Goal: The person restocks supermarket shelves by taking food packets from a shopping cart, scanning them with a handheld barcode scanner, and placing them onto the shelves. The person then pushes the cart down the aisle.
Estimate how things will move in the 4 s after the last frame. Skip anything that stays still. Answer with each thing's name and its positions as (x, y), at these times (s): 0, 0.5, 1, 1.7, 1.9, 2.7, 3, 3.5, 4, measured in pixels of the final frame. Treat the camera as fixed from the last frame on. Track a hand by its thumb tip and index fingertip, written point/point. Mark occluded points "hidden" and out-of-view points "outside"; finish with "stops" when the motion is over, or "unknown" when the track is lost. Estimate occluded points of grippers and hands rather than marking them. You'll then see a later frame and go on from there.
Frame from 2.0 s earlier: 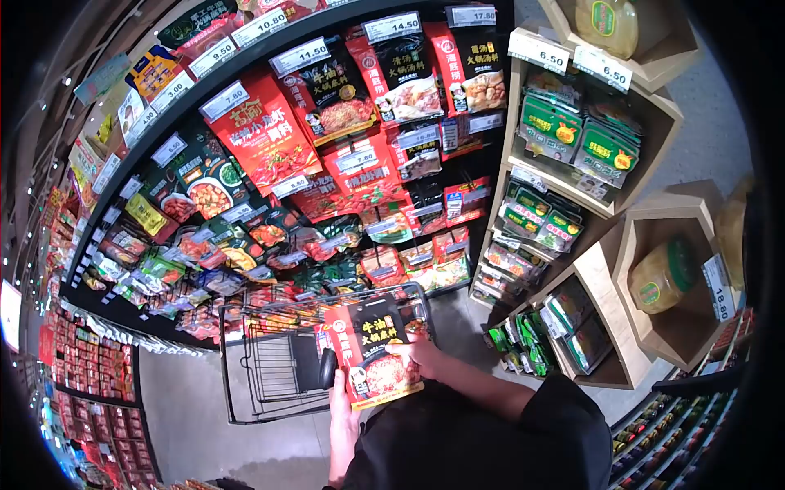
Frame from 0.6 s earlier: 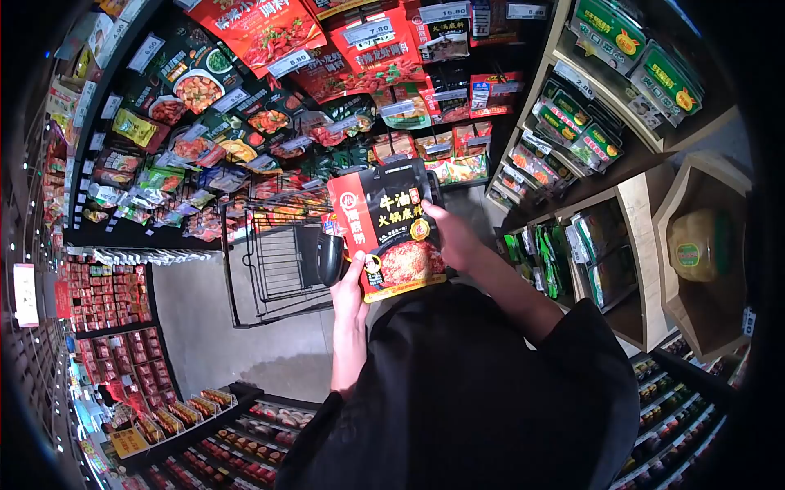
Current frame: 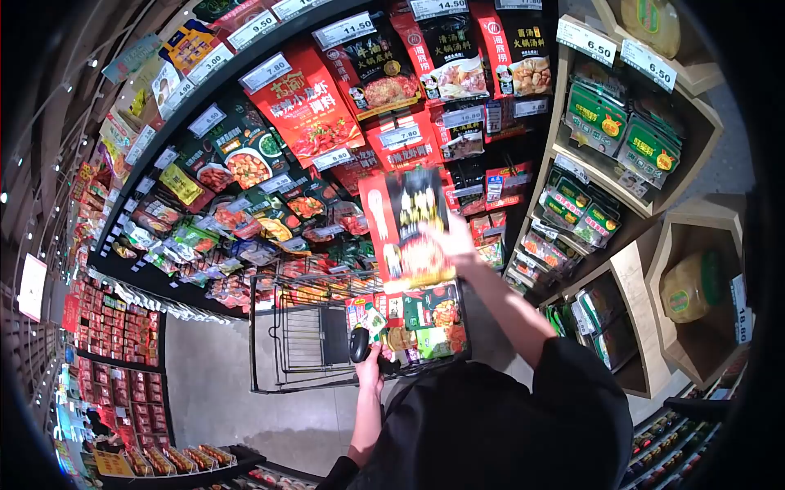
red and black hot pot base packet: (411, 228) (374, 78) (370, 80) (377, 80) (380, 87) (373, 87) (374, 78) stops
black handheld barcode scanner: (359, 344) (358, 383) stops
left hand: (379, 344)/(379, 345) (372, 376)/(377, 377) (373, 382)/(379, 385) stops
right hand: (422, 227)/(422, 218) (378, 67)/(382, 62) (374, 67)/(378, 67) (381, 70)/(384, 71) (382, 74)/(384, 76) (378, 67)/(381, 67) stops

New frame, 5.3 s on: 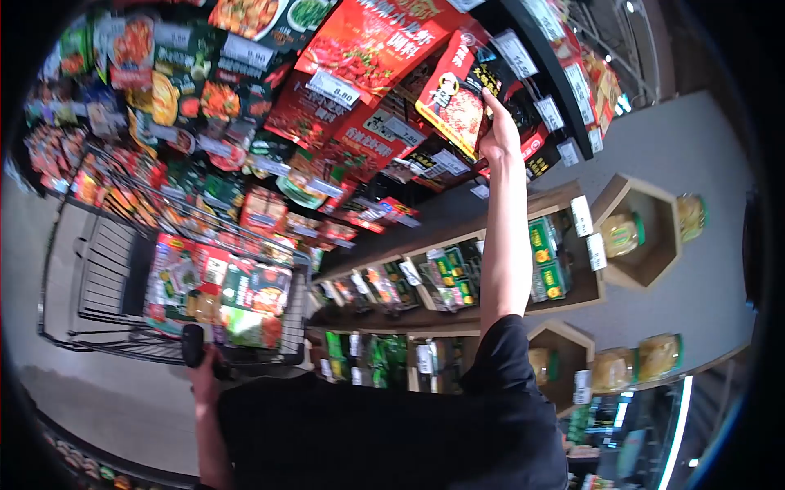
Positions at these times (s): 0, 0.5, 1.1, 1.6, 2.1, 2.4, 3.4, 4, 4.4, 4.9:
black handheld barcode scanner: (193, 344) (194, 328) (195, 325) (190, 322) (180, 331) (182, 343) (159, 370) (150, 370) (141, 366) (144, 390)
black wire shopping cart: (178, 272) (178, 272) (178, 272) (178, 272) (178, 272) (181, 280) (184, 292) (185, 299) (177, 309) (173, 314)
left hand: (212, 348)/(210, 349) (210, 334)/(210, 334) (210, 334)/(210, 334) (206, 330)/(204, 332) (198, 334)/(200, 334) (203, 341)/(204, 343) (176, 382)/(172, 379) (160, 383)/(153, 375) (149, 381)/(143, 374) (152, 402)/(148, 394)
right hand: (484, 91)/(476, 92) (489, 95)/(481, 95) (488, 89)/(482, 93) (465, 98)/(491, 111) (280, 329)/(282, 321) (279, 365)/(280, 357) (282, 382)/(282, 358) (269, 397)/(272, 370) (261, 408)/(268, 382) (254, 411)/(270, 391)

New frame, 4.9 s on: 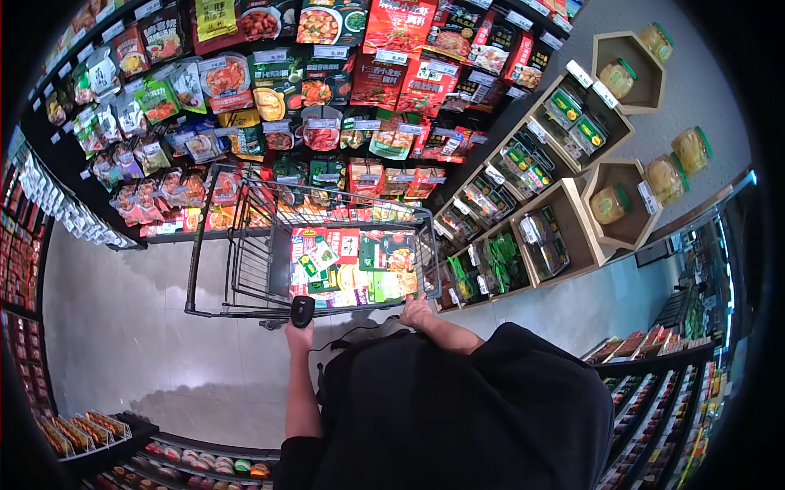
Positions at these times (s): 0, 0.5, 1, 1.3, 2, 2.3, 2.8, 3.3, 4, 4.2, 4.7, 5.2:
green spicy stir-fry seasoning packet: (386, 251) (386, 251) (386, 251) (386, 251) (375, 264) (373, 266) (379, 277) (344, 222) (303, 260) (299, 275) (272, 292) (266, 274)
black handheld barcode scanner: (302, 311) (305, 322) (298, 313) (299, 312) (354, 355) (356, 330) (340, 302) (276, 257) (226, 304) (231, 312) (214, 335) (210, 336)
black wire shopping cart: (319, 251) (328, 266) (335, 258) (338, 250) (275, 257) stops
left hand: (310, 319)/(305, 315) (313, 330)/(307, 327) (311, 323)/(309, 319) (313, 321)/(311, 315) (366, 358)/(360, 364) (370, 337)/(360, 341) (354, 308)/(352, 307) (306, 261)/(299, 255) (259, 299)/(244, 284) (260, 305)/(245, 294) (235, 329)/(227, 325) (239, 334)/(221, 318)
right hand: (401, 314)/(412, 294) (403, 312)/(415, 300) (404, 310)/(413, 299) (406, 296)/(407, 296) (390, 251)/(392, 239) (393, 255)/(394, 242) (391, 270)/(390, 270) (390, 226)/(368, 212) (317, 273)/(306, 259) (299, 291)/(294, 273) (265, 315)/(262, 295) (249, 302)/(247, 282)

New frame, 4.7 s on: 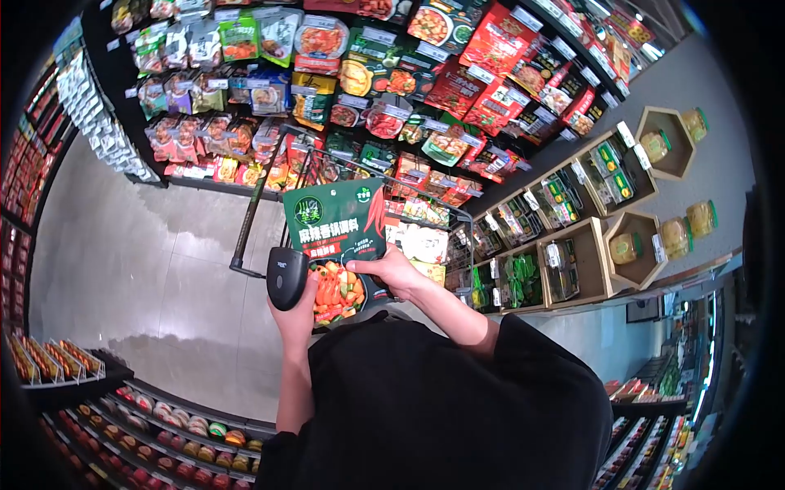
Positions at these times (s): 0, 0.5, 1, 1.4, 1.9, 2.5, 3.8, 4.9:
green spicy stir-fry seasoning packet: (337, 251) (333, 233) (342, 232) (381, 204) (407, 146) (417, 81) stops
black handheld barcode scanner: (286, 277) (276, 278) (300, 266) (286, 262) (267, 249) (288, 240) (297, 238) (296, 239)
left hand: (314, 274)/(304, 269) (314, 281)/(293, 262) (323, 274)/(309, 261) (303, 266)/(299, 267) (282, 254)/(282, 259) (298, 252)/(288, 253) (306, 246)/(299, 249) (305, 249)/(298, 250)
right hand: (350, 266)/(347, 248) (340, 250)/(338, 231) (355, 233)/(350, 224) (388, 202)/(389, 199) (417, 144)/(416, 143) (426, 79)/(426, 81) stops

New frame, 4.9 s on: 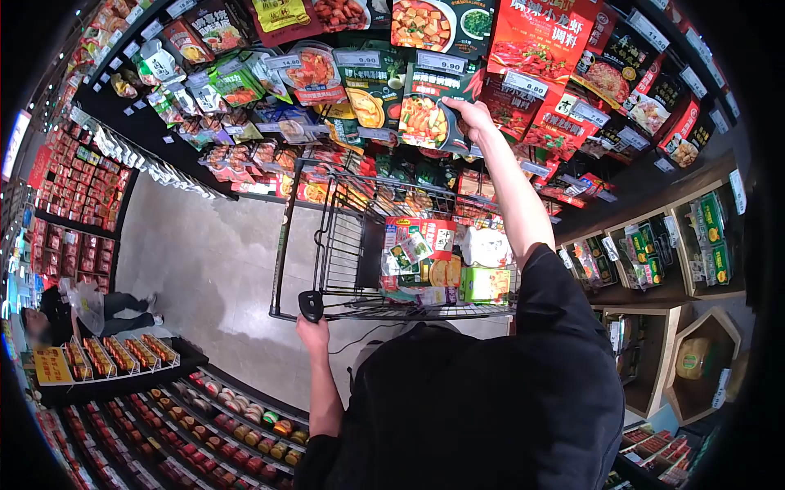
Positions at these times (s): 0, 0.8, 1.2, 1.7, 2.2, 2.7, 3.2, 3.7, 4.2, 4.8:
black handheld barcode scanner: (310, 306) (311, 309) (310, 331) hidden hidden hidden (321, 310) (315, 305) (316, 302) (329, 285)
left hand: (319, 316)/(313, 316) (320, 321)/(308, 317) (320, 336)/(301, 329) (321, 325)/(309, 320) (321, 325)/(308, 322) (323, 329)/(309, 325) (327, 318)/(309, 307) (321, 320)/(310, 309) (324, 318)/(314, 305) (336, 298)/(330, 293)
right hand: (445, 100)/(447, 102) (450, 102)/(451, 103) (452, 104)/(452, 106) (448, 101)/(452, 103) (439, 101)/(441, 103) (456, 94)/(459, 94) (480, 152)/(486, 144) (442, 297)/(444, 293) (423, 300)/(426, 297) (321, 233)/(293, 202)

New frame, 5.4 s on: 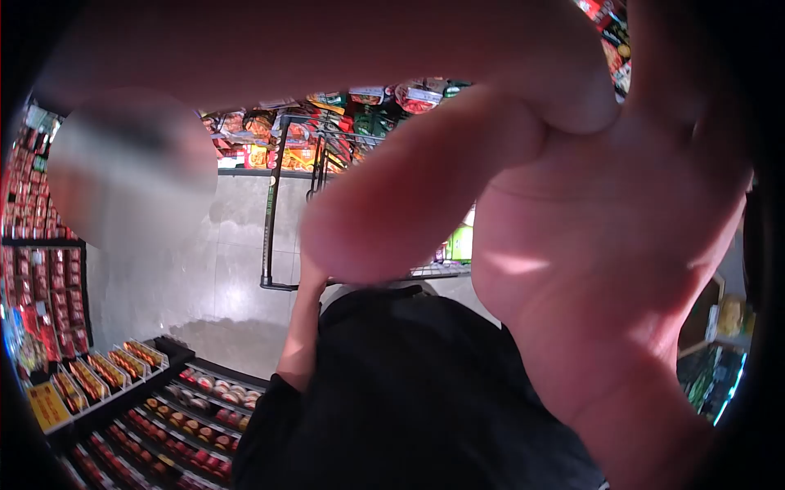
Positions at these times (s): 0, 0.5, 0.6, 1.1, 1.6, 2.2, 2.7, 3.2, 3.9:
black handheld barcode scanner: (328, 235) (318, 222) (318, 222) (306, 236) (323, 224) (438, 273) (492, 349) (492, 340) (478, 320)
left hand: (338, 239)/(333, 227) (336, 235)/(336, 226) (335, 239)/(336, 231) (320, 247)/(320, 247) (337, 239)/(336, 239) (440, 291)/(444, 291) (300, 330)/(294, 325) (324, 386)/(323, 383) (336, 401)/(328, 396)
right hand: (464, 273)/(431, 192) (417, 387)/(379, 159) unknown

